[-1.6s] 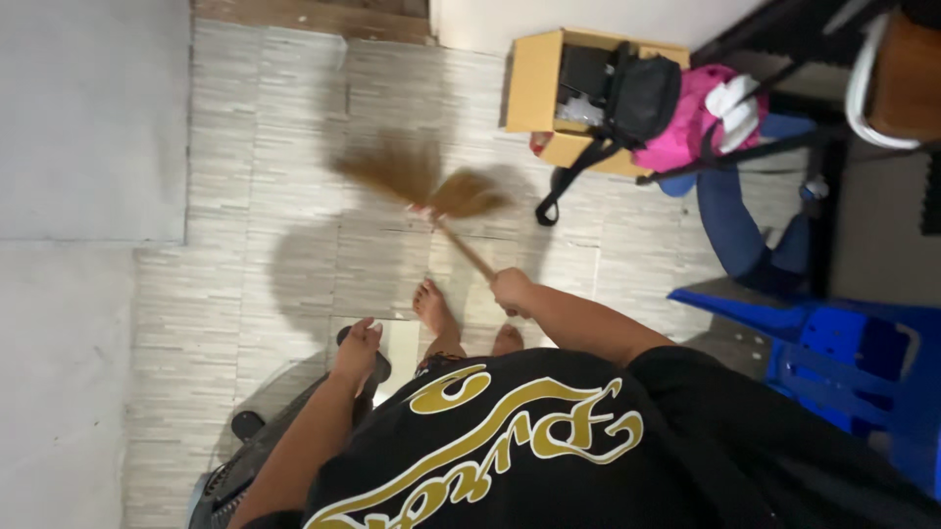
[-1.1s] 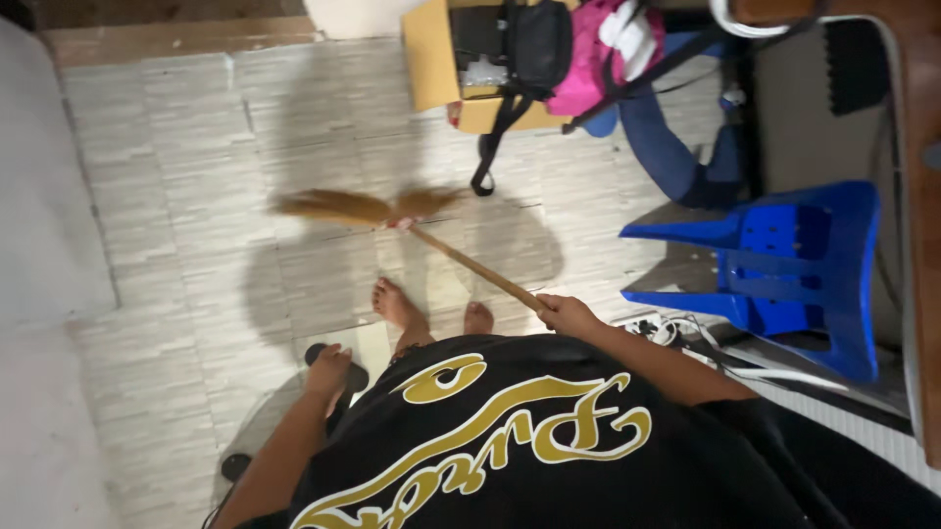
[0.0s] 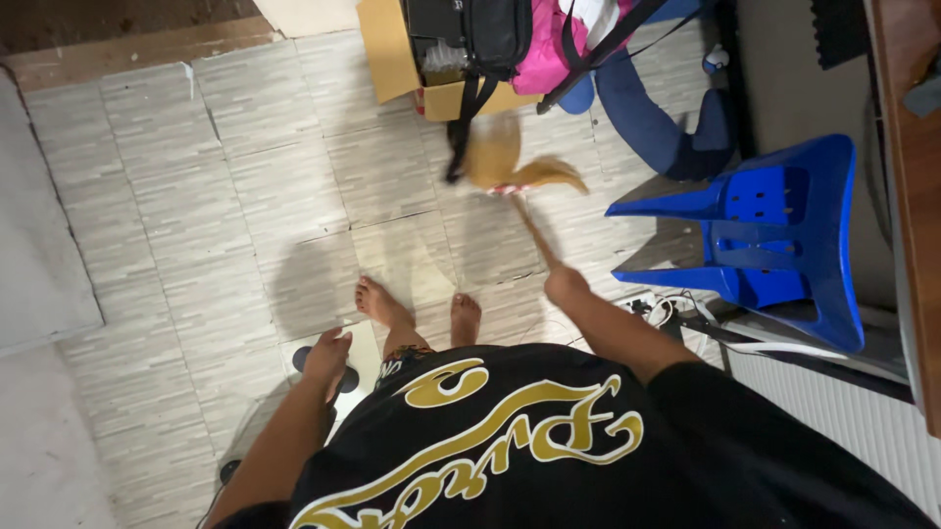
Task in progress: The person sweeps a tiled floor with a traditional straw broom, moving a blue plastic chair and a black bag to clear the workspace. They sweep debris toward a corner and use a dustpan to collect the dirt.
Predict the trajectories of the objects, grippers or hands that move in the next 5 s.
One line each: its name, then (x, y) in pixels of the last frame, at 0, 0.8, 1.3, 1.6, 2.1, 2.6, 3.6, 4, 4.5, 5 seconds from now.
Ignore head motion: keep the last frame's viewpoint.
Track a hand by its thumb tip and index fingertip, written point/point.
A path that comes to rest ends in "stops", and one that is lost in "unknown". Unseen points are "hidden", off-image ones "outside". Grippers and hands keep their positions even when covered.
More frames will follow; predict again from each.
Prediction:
straw broom: (510, 191) (503, 220) (360, 243) (287, 254) (289, 112) (187, 246) (129, 183) outside outside (125, 290)
left hand: (350, 334)/(340, 329) (339, 355)/(331, 352) (322, 341)/(317, 336) (309, 345)/(307, 342) (263, 351)/(263, 348) (226, 366)/(232, 365) (218, 301)/(221, 301) (219, 281)/(232, 287) (272, 300)/(287, 307) (269, 309)/(283, 313)
right hand: (550, 270)/(553, 267) (577, 318)/(585, 320) (386, 291)/(389, 292) (386, 292)/(380, 288) (382, 165)/(381, 165) (296, 262)/(293, 254) (236, 186)/(234, 181) outside (79, 91)/(80, 86) (208, 211)/(205, 210)

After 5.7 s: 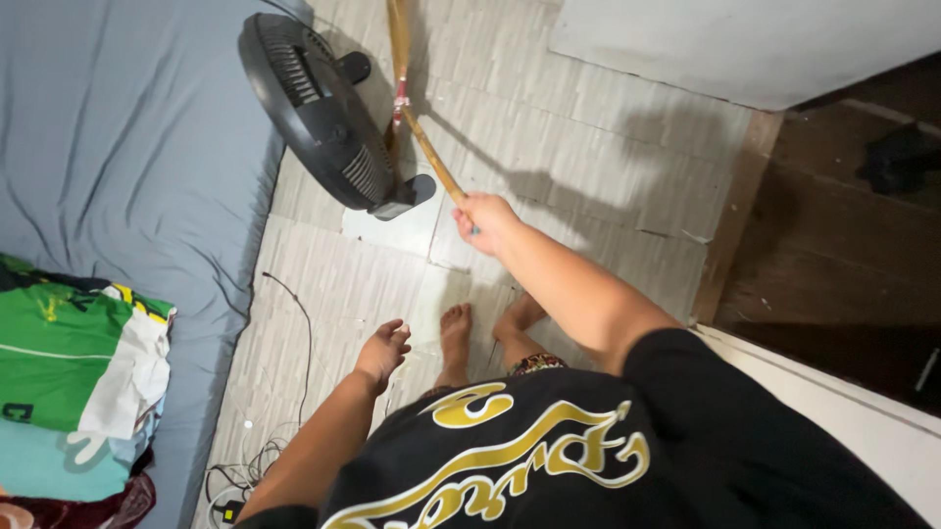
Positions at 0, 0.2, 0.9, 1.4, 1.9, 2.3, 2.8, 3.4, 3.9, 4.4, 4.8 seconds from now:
straw broom: (403, 104) (444, 116) (481, 209) (445, 296) (539, 235) (475, 295) (462, 301) (403, 311) (471, 260) (435, 309) (504, 255)
left hand: (407, 330)/(402, 322) (393, 345)/(389, 337) (370, 338)/(368, 329) (357, 370)/(354, 361) (401, 390)/(395, 379) (413, 404)/(406, 394) (402, 414)/(394, 404) (394, 407)/(388, 398) (395, 404)/(388, 395) (397, 394)/(389, 384) (397, 405)/(390, 395)
right hand: (460, 200)/(459, 197) (481, 197)/(480, 198) (546, 368)/(549, 346) (529, 341)/(528, 335) (622, 315)/(624, 296) (609, 405)/(608, 381) (527, 342)/(527, 343) (534, 374)/(527, 364) (555, 362)/(554, 350) (517, 352)/(513, 345) (584, 318)/(582, 306)

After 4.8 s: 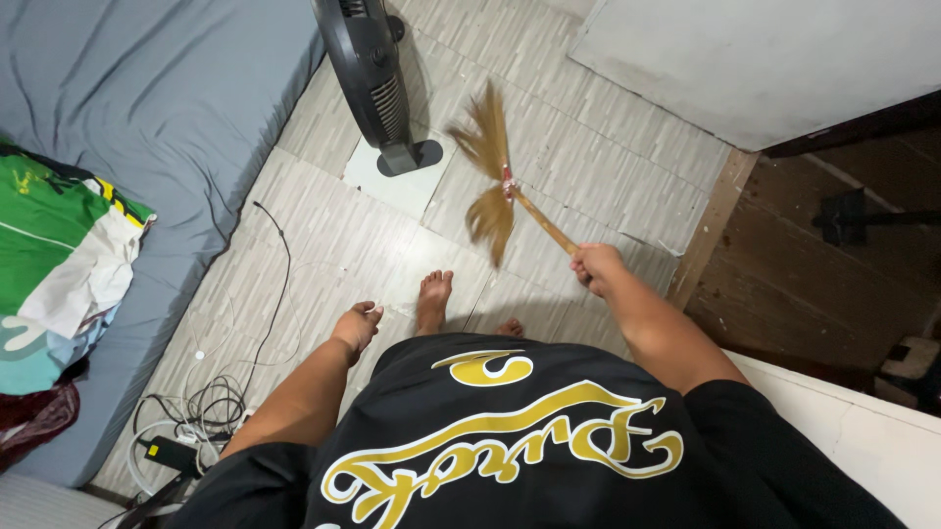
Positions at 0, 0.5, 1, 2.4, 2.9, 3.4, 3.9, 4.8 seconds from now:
straw broom: (510, 185) (479, 205) (547, 207) (684, 208) (806, 234) (777, 167) (690, 117) (825, 56)
left hand: (382, 309)/(374, 305) (391, 294)/(382, 290) (408, 289)/(399, 283) (509, 275)/(495, 270) (541, 251)/(526, 245) (569, 191)/(551, 190) (599, 157)/(580, 155) (837, 131)/(847, 124)
right hand: (573, 255)/(573, 245) (588, 324)/(588, 307) (604, 283)/(606, 265) (710, 358)/(714, 341) (766, 330)/(770, 327) (758, 217)/(758, 215) (722, 199)/(719, 198) (883, 101)/(860, 115)

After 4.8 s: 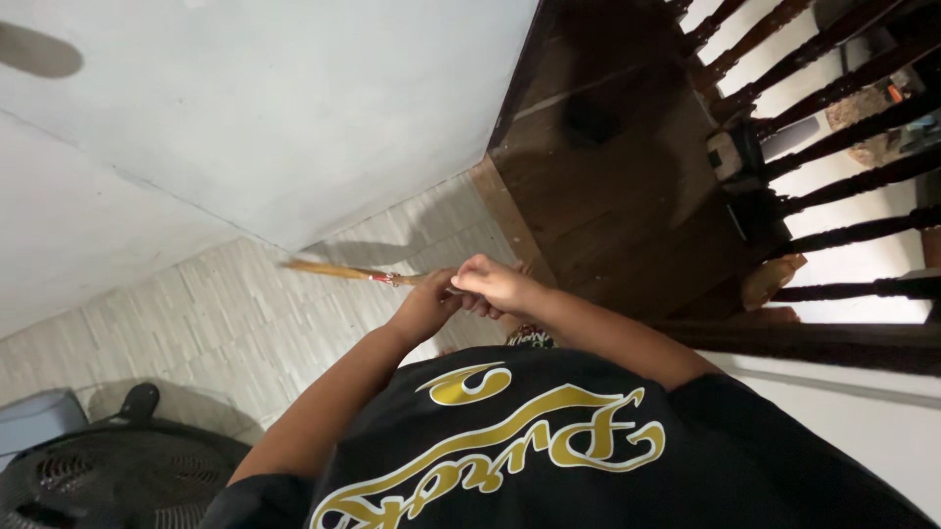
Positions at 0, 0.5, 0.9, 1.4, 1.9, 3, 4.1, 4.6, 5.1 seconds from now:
straw broom: (390, 278) (443, 202) (595, 100) (616, 75) (586, 73) (446, 277) (373, 477) (397, 388) (333, 340)
black long-handled dustpan: (591, 119) (591, 119) (591, 119) (624, 58) (611, 58) (419, 232) (323, 471) (311, 495) (364, 502)
left hand: (462, 300)/(464, 280) (508, 195)/(508, 175) (606, 105)/(594, 89) (630, 70)/(628, 59) (604, 69)/(599, 56) (505, 256)/(497, 242) (406, 423)/(388, 415) outside/(341, 520) (437, 492)/(412, 501)
right hand: (457, 278)/(461, 279) (521, 157)/(509, 171) (623, 78)/(624, 75) (657, 53)/(672, 23) (643, 65)/(649, 57) (475, 226)/(460, 209) (370, 390)/(389, 409) (432, 304)/(421, 299) (435, 273)/(423, 271)

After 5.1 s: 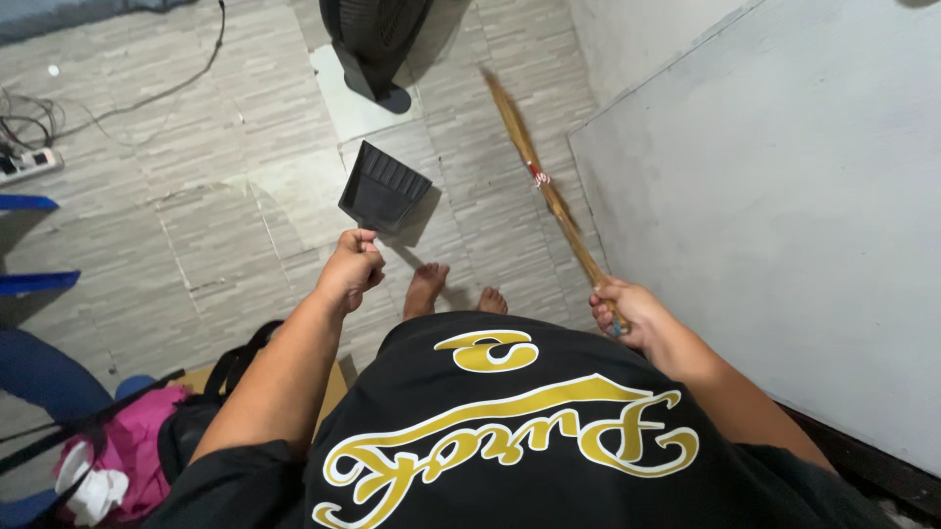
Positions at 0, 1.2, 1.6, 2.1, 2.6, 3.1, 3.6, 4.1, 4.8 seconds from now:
straw broom: (540, 178) (542, 206) (483, 245) (519, 182) (481, 227) (516, 184) (478, 214) (469, 187) (443, 170)
black long-handled dustpan: (384, 188) (418, 224) (424, 226) (420, 227) (418, 232) (419, 232) (405, 242) (370, 272) (369, 277)
left hand: (381, 260)/(372, 234) (406, 238)/(400, 230) (418, 228)/(405, 213) (396, 243)/(386, 232) (405, 235)/(387, 227) (395, 252)/(381, 242) (373, 275)/(360, 265) (355, 307)/(339, 300) (349, 326)/(334, 321)
right hand: (596, 288)/(593, 274) (590, 297)/(587, 290) (551, 313)/(546, 310) (587, 275)/(585, 257) (573, 311)/(565, 290) (577, 276)/(571, 255) (598, 284)/(590, 263) (516, 247)/(514, 239) (544, 230)/(533, 212)

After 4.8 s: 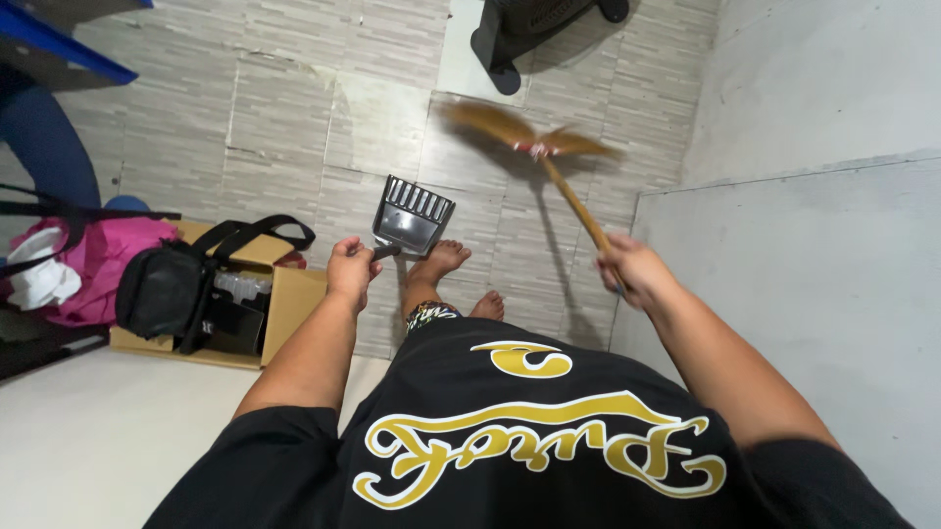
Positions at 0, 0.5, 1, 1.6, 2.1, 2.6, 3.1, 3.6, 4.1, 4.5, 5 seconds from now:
straw broom: (540, 153) (473, 217) (590, 237) (463, 257) (526, 208) (421, 234) (441, 119) (361, 180) (343, 23) outside (342, 93)
black long-handled dustpan: (412, 216) (405, 222) (411, 228) (405, 231) (389, 227) (365, 238) (344, 207) (324, 193) (328, 168) (312, 154) (311, 144)
left hand: (370, 250)/(358, 238) (377, 251)/(366, 244) (363, 258)/(353, 243) (375, 245)/(366, 226) (340, 261)/(333, 246) (337, 259)/(331, 250) (306, 247)/(303, 242) (317, 222)/(319, 222) (314, 222)/(310, 216) (312, 200)/(307, 199) (315, 166)/(317, 175)
right hand: (602, 257)/(598, 236) (552, 296)/(545, 276) (658, 338)/(651, 332) (527, 323)/(527, 320) (612, 316)/(607, 298) (506, 293)/(500, 285) (541, 220)/(539, 198) (493, 237)/(493, 218) (487, 140)/(487, 115) (384, 44)/(373, 33) (491, 100)/(474, 88)

